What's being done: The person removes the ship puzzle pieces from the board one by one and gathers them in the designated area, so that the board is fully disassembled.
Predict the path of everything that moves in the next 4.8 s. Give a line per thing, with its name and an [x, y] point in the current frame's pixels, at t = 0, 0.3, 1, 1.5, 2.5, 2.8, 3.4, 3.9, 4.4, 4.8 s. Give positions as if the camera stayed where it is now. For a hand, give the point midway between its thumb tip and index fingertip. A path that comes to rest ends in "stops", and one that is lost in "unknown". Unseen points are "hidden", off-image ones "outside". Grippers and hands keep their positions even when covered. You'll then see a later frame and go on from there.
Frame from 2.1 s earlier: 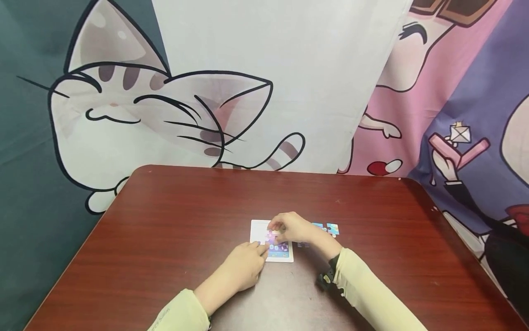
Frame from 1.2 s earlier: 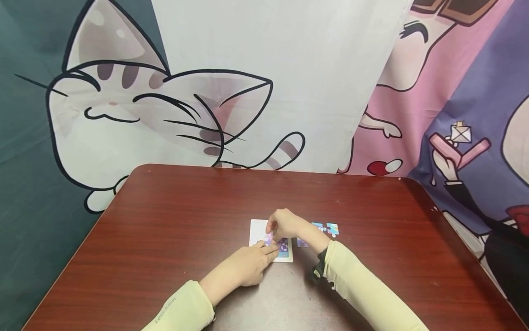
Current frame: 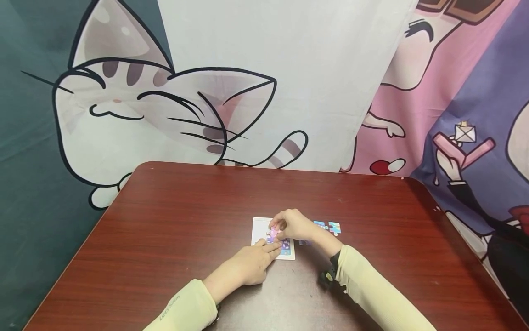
pink and purple puzzle piece: [274, 234] [274, 233] [273, 232] [274, 230] [306, 235] [312, 239] [320, 239] stops
right hand: [272, 235] [273, 235] [273, 234] [273, 229] [304, 233] [311, 234] [318, 235] [319, 238] [321, 239] [323, 238]

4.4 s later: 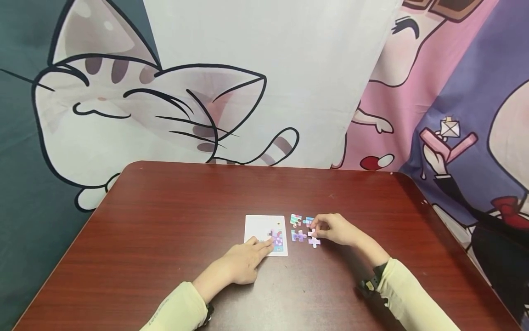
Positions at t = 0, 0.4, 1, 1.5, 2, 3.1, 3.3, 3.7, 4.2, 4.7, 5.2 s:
right hand: [313, 235] [315, 234] [312, 231] [302, 231] [282, 229] [274, 237] [274, 237] [274, 237] [274, 235] [274, 236] [279, 231]

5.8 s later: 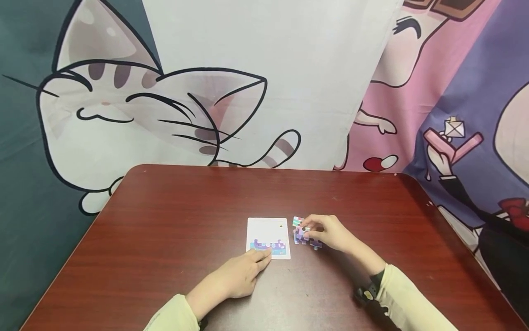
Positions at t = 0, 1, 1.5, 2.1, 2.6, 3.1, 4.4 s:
purple edge puzzle piece: [304, 234] [330, 239] stops
right hand: [302, 234] [329, 240] [334, 242] [335, 242] [334, 241] [335, 242] [285, 236]

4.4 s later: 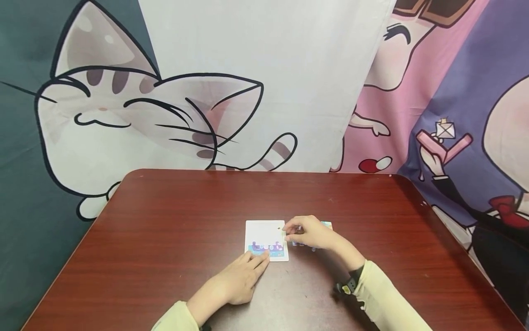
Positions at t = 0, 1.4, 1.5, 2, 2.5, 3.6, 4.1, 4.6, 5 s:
light blue corner puzzle piece: [254, 248] [254, 248] [254, 248] [252, 247] [253, 246] [261, 242] [278, 242] [295, 247] [302, 251]
right hand: [283, 237] [255, 248] [254, 248] [252, 251] [252, 251] [259, 238] [277, 237] [293, 243] [300, 248]

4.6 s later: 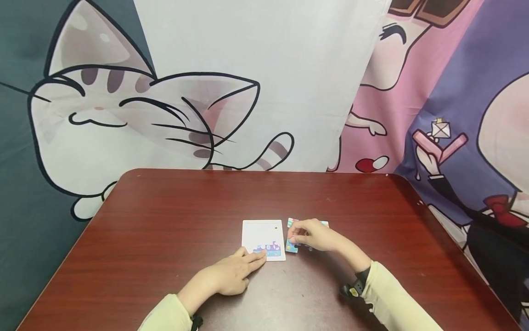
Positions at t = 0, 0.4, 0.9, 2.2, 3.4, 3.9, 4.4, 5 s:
light blue corner puzzle piece: [292, 246] [298, 251] [300, 256] stops
right hand: [289, 243] [296, 248] [298, 252] [295, 252] [270, 246] [260, 250] stops

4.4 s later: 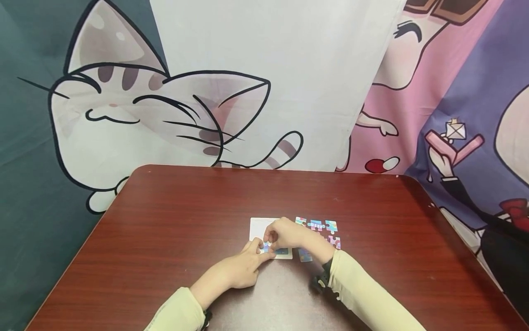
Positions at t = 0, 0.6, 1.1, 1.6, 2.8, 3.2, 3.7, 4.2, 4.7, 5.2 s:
blue and purple edge puzzle piece: [268, 248] [267, 248] [267, 248] [272, 245] [313, 248] [321, 253] stops
right hand: [268, 249] [268, 250] [267, 250] [271, 243] [313, 247] [320, 251] stops

